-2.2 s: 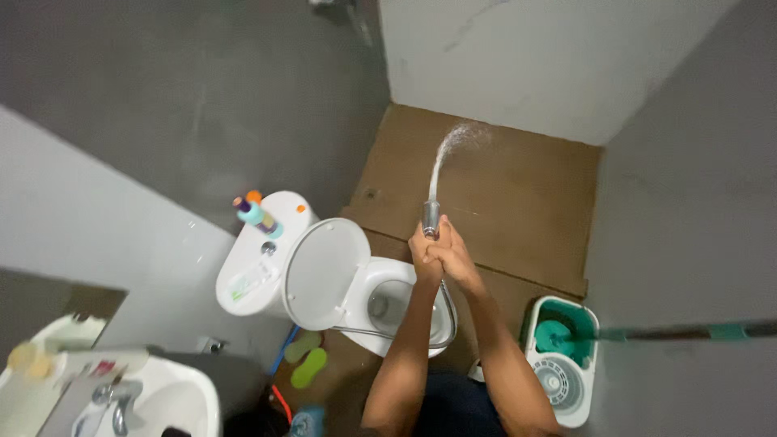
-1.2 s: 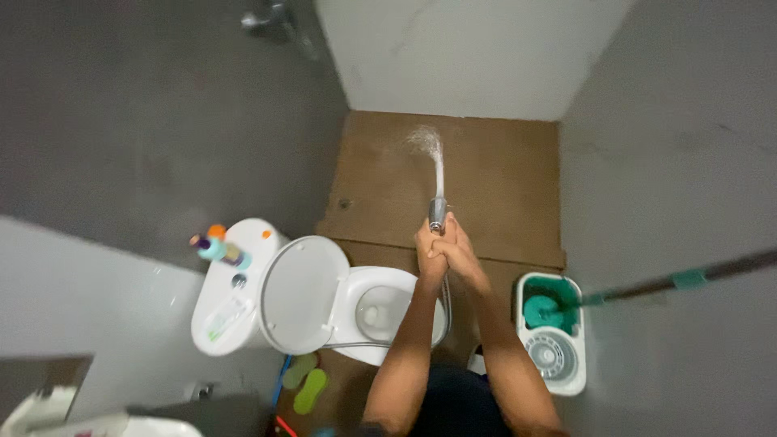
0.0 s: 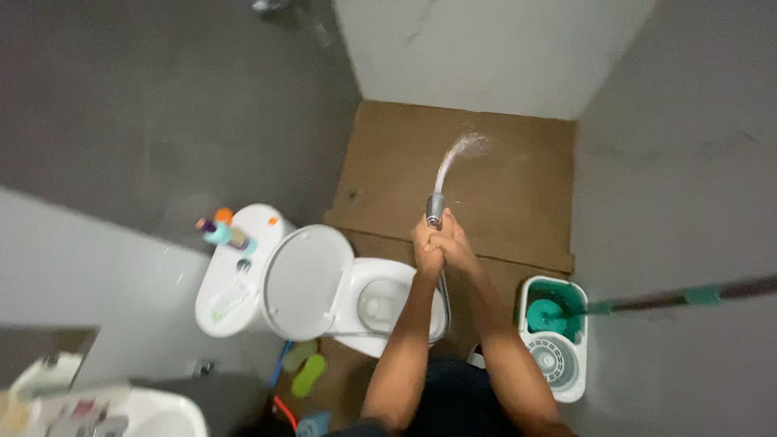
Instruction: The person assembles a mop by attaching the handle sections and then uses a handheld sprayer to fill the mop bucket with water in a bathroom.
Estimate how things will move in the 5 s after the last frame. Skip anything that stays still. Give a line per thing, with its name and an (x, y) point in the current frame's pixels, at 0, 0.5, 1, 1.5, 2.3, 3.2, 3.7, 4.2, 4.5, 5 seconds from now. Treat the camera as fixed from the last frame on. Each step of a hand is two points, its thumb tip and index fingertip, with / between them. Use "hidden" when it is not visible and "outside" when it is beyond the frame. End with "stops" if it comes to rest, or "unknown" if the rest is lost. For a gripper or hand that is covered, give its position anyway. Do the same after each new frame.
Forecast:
chrome handheld bidet sprayer with hose: (435, 211) (333, 237) (374, 226) (496, 260) (508, 275) (358, 274) (473, 261) (554, 291) (546, 284) (444, 253)
left hand: (447, 216)/(444, 225) (346, 234)/(348, 247) (383, 228)/(383, 240) (505, 266)/(500, 271) (524, 283)/(517, 281) (372, 273)/(370, 281) (483, 266)/(476, 275) (564, 296)/(549, 300) (556, 291)/(541, 295) (456, 260)/(449, 266)
right hand: (430, 242)/(431, 219) (341, 268)/(335, 249) (372, 258)/(373, 241) (478, 285)/(485, 268) (500, 305)/(500, 290) (355, 313)/(356, 287) (459, 294)/(466, 271) (532, 312)/(541, 296) (525, 304)/(533, 288) (429, 281)/(435, 265)

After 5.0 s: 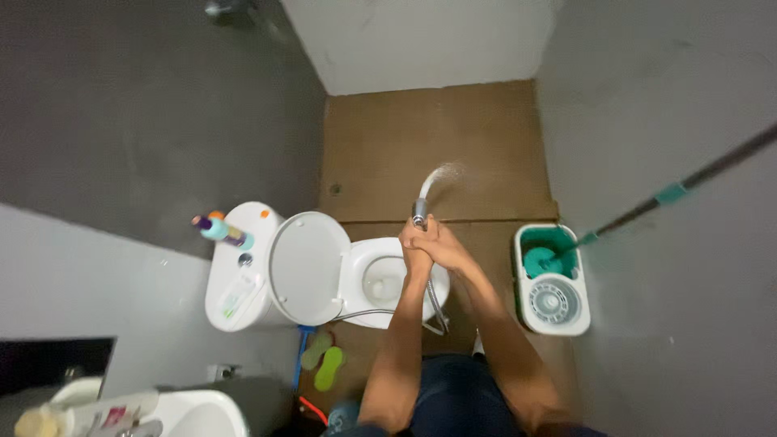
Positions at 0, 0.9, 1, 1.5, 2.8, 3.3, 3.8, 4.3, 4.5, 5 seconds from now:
chrome handheld bidet sprayer with hose: (419, 212) (366, 216) (388, 208) (498, 192) (340, 225) (418, 197) (508, 189) (493, 193) (458, 193) (363, 215)
left hand: (431, 216)/(427, 224) (378, 216)/(377, 224) (401, 210)/(398, 219) (507, 198)/(496, 207) (354, 223)/(357, 231) (430, 199)/(424, 209) (518, 196)/(510, 204) (502, 197)/(495, 205) (468, 197)/(462, 206) (376, 214)/(375, 223)
right hand: (409, 241)/(413, 226) (363, 249)/(364, 230) (384, 241)/(385, 224) (479, 219)/(483, 205) (342, 262)/(341, 241) (408, 232)/(413, 213) (487, 215)/(495, 202) (474, 219)/(480, 205) (442, 223)/(448, 209) (358, 248)/(360, 229)

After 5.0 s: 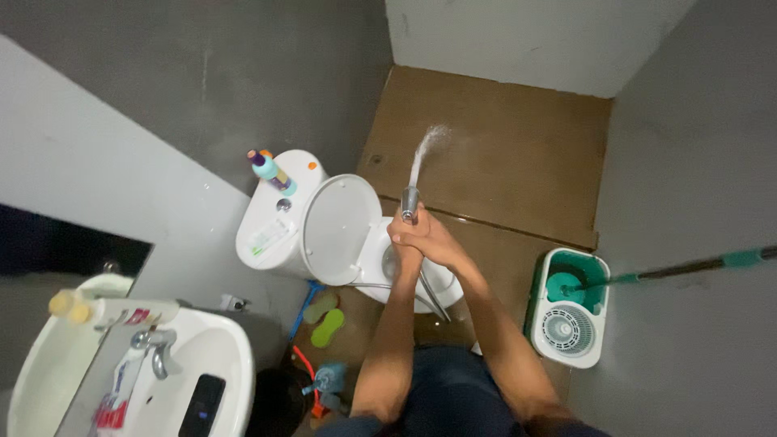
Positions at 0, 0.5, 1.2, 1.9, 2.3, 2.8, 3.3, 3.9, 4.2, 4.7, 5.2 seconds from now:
chrome handheld bidet sprayer with hose: (409, 204) (440, 196) (574, 241) (475, 201) (412, 195) (438, 195) (553, 220) (522, 208) (459, 200) (406, 197) (479, 187)
left hand: (422, 206)/(418, 215) (450, 200)/(445, 206) (581, 249)/(567, 255) (486, 208)/(477, 217) (424, 200)/(420, 209) (449, 202)/(441, 212) (557, 230)/(543, 237) (530, 217)/(519, 224) (470, 204)/(462, 213) (421, 197)/(417, 206) (494, 186)/(486, 196)
right hand: (398, 235)/(403, 217) (425, 226)/(432, 208) (547, 254)/(556, 245) (458, 227)/(466, 215) (401, 226)/(406, 209) (424, 222)/(430, 209) (527, 238)/(533, 229) (498, 233)/(507, 220) (442, 230)/(449, 211) (400, 238)/(409, 203) (463, 231)/(477, 194)

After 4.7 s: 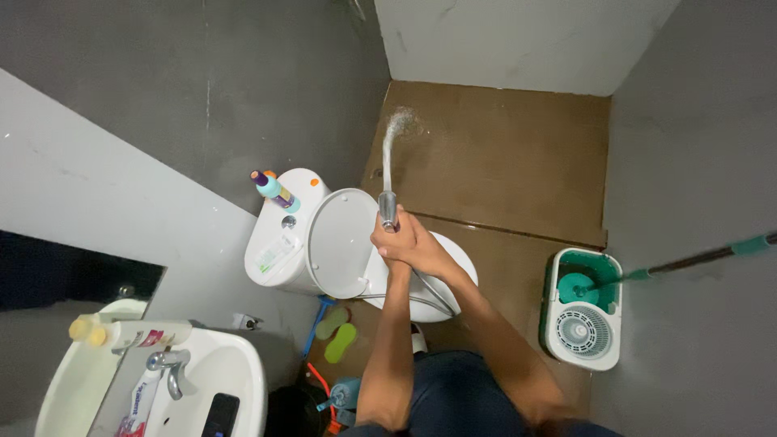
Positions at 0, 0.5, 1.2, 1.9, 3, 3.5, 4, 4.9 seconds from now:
chrome handheld bidet sprayer with hose: (387, 210) (458, 193) (556, 201) (404, 191) (554, 217) (520, 209) (422, 209) (486, 214)
left hand: (403, 208)/(401, 217) (472, 191)/(467, 201) (569, 204)/(560, 204) (417, 188)/(413, 196) (568, 222)/(554, 228) (537, 211)/(526, 219) (437, 205)/(432, 214) (501, 216)/(493, 223)
right hand: (383, 251)/(391, 216) (445, 238)/(458, 200) (526, 237)/(539, 214) (403, 234)/(406, 210) (526, 251)/(536, 231) (502, 247)/(508, 231) (423, 251)/(423, 229) (475, 253)/(479, 235)

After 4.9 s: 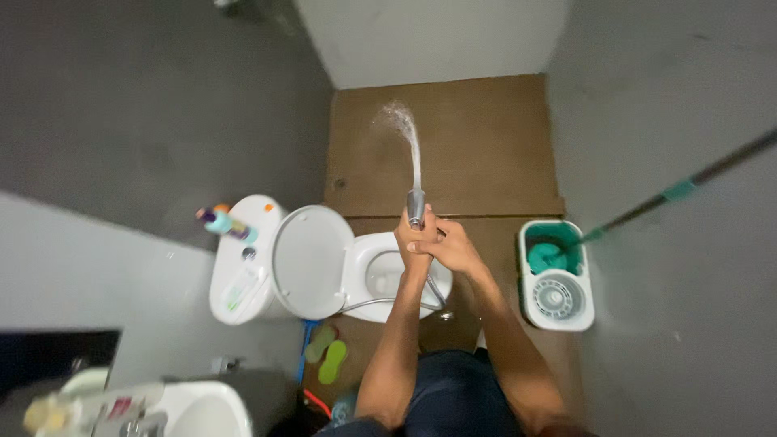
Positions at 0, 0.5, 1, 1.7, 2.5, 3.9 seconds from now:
chrome handheld bidet sprayer with hose: (415, 209) (502, 214) (458, 209) (320, 255) (438, 218) (372, 223)
left hand: (428, 207)/(424, 216) (514, 218)/(505, 222) (470, 211)/(463, 220) (333, 251)/(334, 262) (449, 220)/(445, 229) (383, 225)/(382, 231)
right hand: (412, 248)/(414, 230) (484, 248)/(490, 237) (448, 246)/(453, 235) (332, 291)/(330, 276) (432, 251)/(435, 242) (374, 255)/(382, 251)

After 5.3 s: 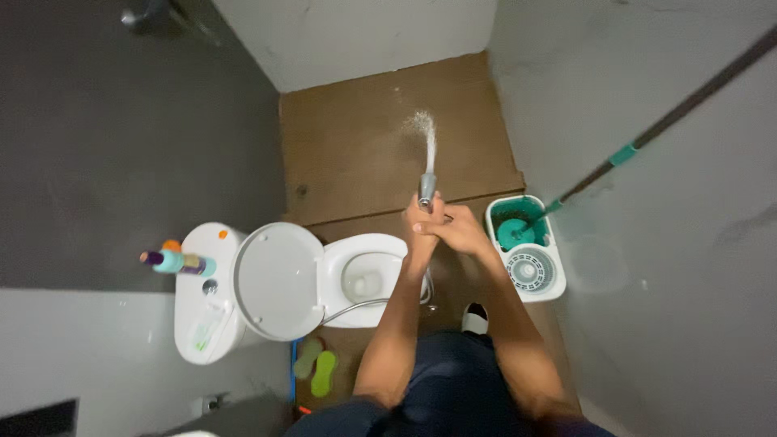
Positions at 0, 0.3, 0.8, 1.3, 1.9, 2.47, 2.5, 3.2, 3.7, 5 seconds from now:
chrome handheld bidet sprayer with hose: (426, 191) (459, 186) (371, 200) (304, 224) (379, 203) (455, 193) (456, 192) (313, 234) (276, 256) (413, 199)
left hand: (437, 196)/(432, 204) (471, 190)/(463, 195) (382, 193)/(379, 199) (315, 217)/(315, 224) (391, 199)/(388, 206) (469, 191)/(459, 197) (469, 191)/(460, 196) (324, 224)/(326, 233) (287, 245)/(291, 257) (426, 197)/(421, 207)
right hand: (419, 229)/(426, 220) (448, 222)/(454, 217) (372, 238)/(374, 222) (314, 262)/(314, 244) (377, 242)/(379, 223) (444, 231)/(446, 212) (444, 230)/(446, 212) (329, 271)/(324, 251) (299, 289)/(294, 271) (409, 238)/(411, 223)

